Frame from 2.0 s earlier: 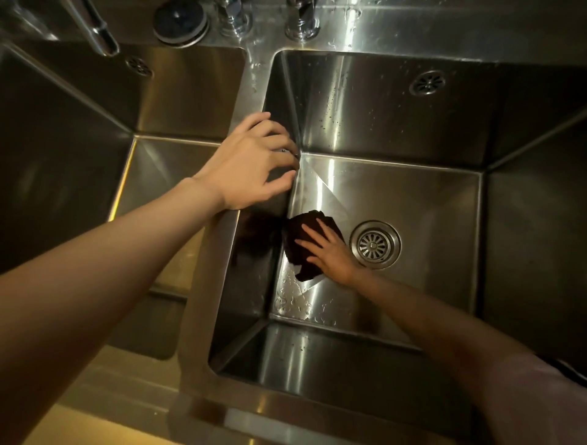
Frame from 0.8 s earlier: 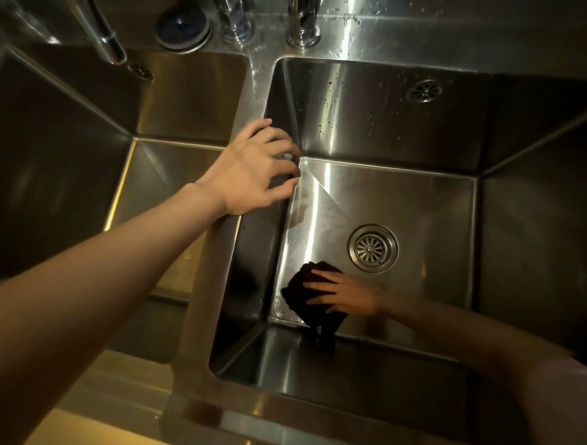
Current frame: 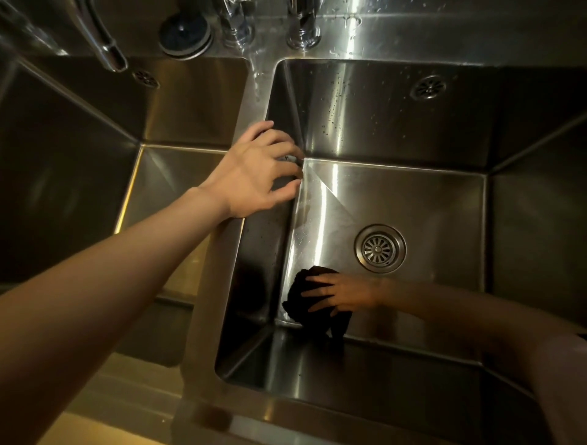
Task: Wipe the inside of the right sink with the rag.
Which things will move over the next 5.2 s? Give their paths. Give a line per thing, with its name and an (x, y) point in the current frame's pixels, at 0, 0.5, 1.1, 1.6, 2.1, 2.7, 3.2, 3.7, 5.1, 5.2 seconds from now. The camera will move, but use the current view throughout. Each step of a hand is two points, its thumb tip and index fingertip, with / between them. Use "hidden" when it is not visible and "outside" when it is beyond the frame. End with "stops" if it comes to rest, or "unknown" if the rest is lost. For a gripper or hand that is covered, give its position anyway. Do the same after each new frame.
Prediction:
dark brown rag: (317, 301) (309, 293) (337, 296) (306, 299) (331, 269) (352, 291) (366, 297) (381, 303) (401, 314) (388, 312)
left hand: (300, 176)/(298, 171) (301, 177)/(298, 172) (300, 177)/(298, 170) (300, 178)/(297, 171) (299, 185)/(308, 172) (301, 197)/(311, 192) (302, 195)/(311, 192) (305, 206)/(310, 197) (304, 218)/(321, 205) (304, 217)/(321, 205)
right hand: (328, 311)/(309, 304) (312, 303)/(296, 295) (348, 306)/(331, 298) (307, 311)/(285, 293) (324, 279)/(322, 251) (339, 277)/(370, 291) unknown

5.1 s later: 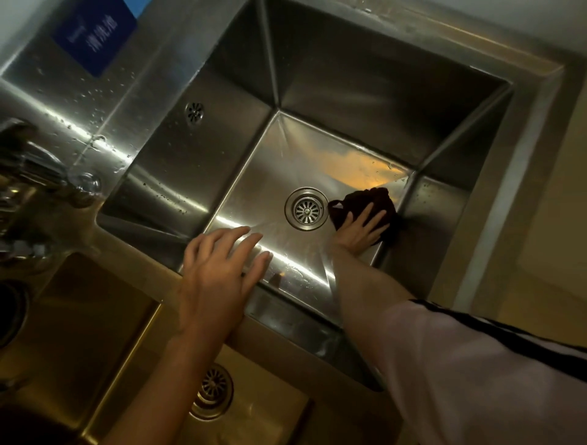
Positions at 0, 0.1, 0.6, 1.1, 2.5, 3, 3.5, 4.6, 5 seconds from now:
dark brown rag: (365, 212) (361, 222) (372, 198) (378, 178) (340, 161) (368, 171) (367, 195) (297, 145) (281, 139)
left hand: (263, 253)/(256, 235) (262, 253)/(256, 236) (264, 255)/(256, 239) (264, 256)/(255, 241) (264, 252)/(253, 239) (263, 252)/(254, 239) (265, 252)/(256, 238) (258, 250)/(240, 222) (254, 247)/(240, 224)
right hand: (353, 213)/(373, 205) (349, 222)/(369, 216) (360, 199)/(379, 192) (371, 176)/(390, 168) (333, 170)/(339, 154) (363, 175)/(376, 160) (354, 195)/(374, 188) (297, 157)/(295, 141) (279, 133)/(279, 122)

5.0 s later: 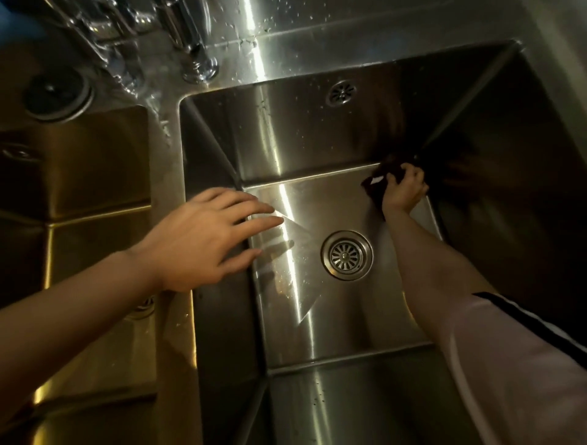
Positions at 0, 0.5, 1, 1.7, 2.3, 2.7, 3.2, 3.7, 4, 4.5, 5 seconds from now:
dark brown rag: (390, 182) (400, 166) (444, 109) (424, 123) (393, 164) (411, 123) (410, 101) (365, 164) (369, 159) (418, 61) (366, 129)
left hand: (261, 247)/(275, 216) (260, 250)/(275, 221) (260, 252)/(273, 222) (259, 253)/(270, 225) (261, 254)/(274, 224) (260, 253)/(274, 224) (259, 254)/(267, 231) (258, 252)/(268, 230) (257, 251)/(268, 228) (262, 259)/(269, 229) (262, 256)/(269, 231)
right hand: (393, 175)/(403, 167) (407, 154)/(421, 148) (441, 106)/(460, 95) (418, 123)/(439, 114) (391, 164)/(405, 156) (398, 130)/(416, 118) (397, 112)/(423, 100) (359, 171)/(373, 162) (363, 163)/(376, 156) (397, 83)/(424, 69) (354, 142)/(372, 132)

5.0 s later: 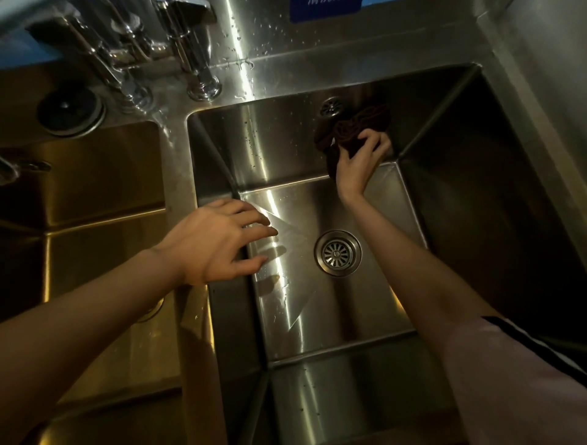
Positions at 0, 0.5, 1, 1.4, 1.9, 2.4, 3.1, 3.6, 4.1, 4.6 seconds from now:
dark brown rag: (353, 138) (338, 168) (346, 124) (337, 124) (320, 172) (318, 132) (306, 167) (301, 168) (284, 124) (287, 179)
right hand: (342, 149)/(358, 140) (330, 178)/(343, 169) (339, 129)/(357, 121) (325, 148)/(341, 131) (310, 182)/(323, 175) (306, 140)/(323, 131) (291, 174)/(307, 169) (289, 168)/(303, 165) (268, 135)/(287, 127) (276, 186)/(290, 181)

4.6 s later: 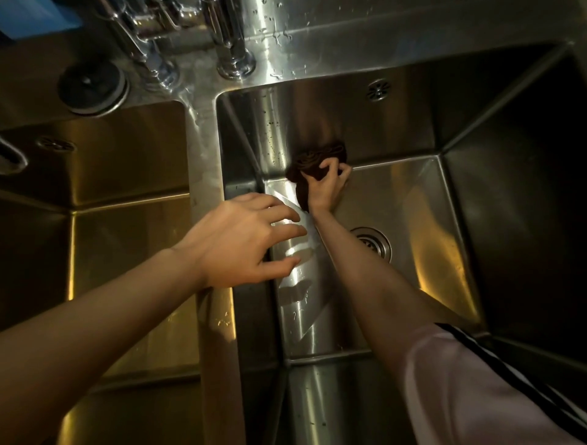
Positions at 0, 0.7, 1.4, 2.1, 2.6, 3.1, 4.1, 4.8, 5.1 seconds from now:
dark brown rag: (316, 170) (305, 107) (298, 169) (270, 114) (270, 132) (270, 147) (295, 183) (258, 135) (265, 175)
left hand: (302, 252)/(301, 231) (304, 252)/(302, 234) (302, 251)/(301, 233) (304, 253)/(301, 226) (307, 256)/(294, 240) (305, 253)/(285, 250) (286, 281)/(281, 273) (293, 286)/(281, 280) (292, 283)/(281, 277)
right hand: (304, 176)/(320, 172) (284, 117)/(308, 110) (283, 177)/(300, 174) (252, 130)/(273, 123) unknown

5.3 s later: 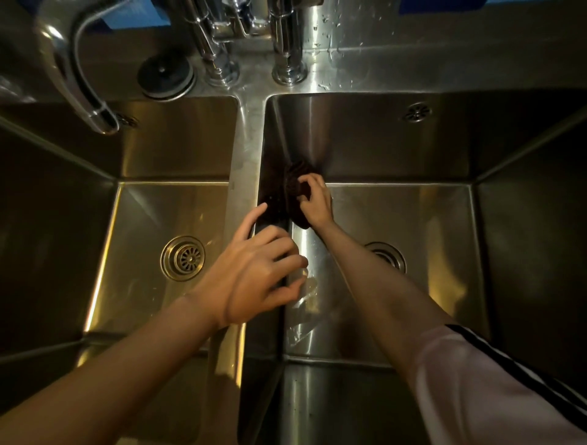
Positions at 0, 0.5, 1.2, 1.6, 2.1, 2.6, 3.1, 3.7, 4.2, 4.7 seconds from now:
dark brown rag: (299, 193) (288, 167) (297, 209) (289, 206) (283, 208) (296, 226) (280, 225) (290, 253) (285, 250) (280, 256)
left hand: (305, 272)/(300, 263) (308, 269)/(295, 266) (303, 270)/(293, 265) (304, 269)/(290, 268) (293, 291)/(283, 284) (294, 291)/(286, 288) (286, 287)/(280, 278) (259, 288)/(257, 264) (253, 283)/(254, 256) (250, 285)/(250, 249)
right hand: (306, 202)/(300, 186) (291, 165)/(288, 145) (295, 212)/(294, 195) (290, 206)/(287, 185) (286, 211)/(283, 190) (295, 231)/(292, 213) (285, 234)/(281, 207) (293, 257)/(289, 235) (289, 253)/(285, 233) (281, 256)/(276, 236)

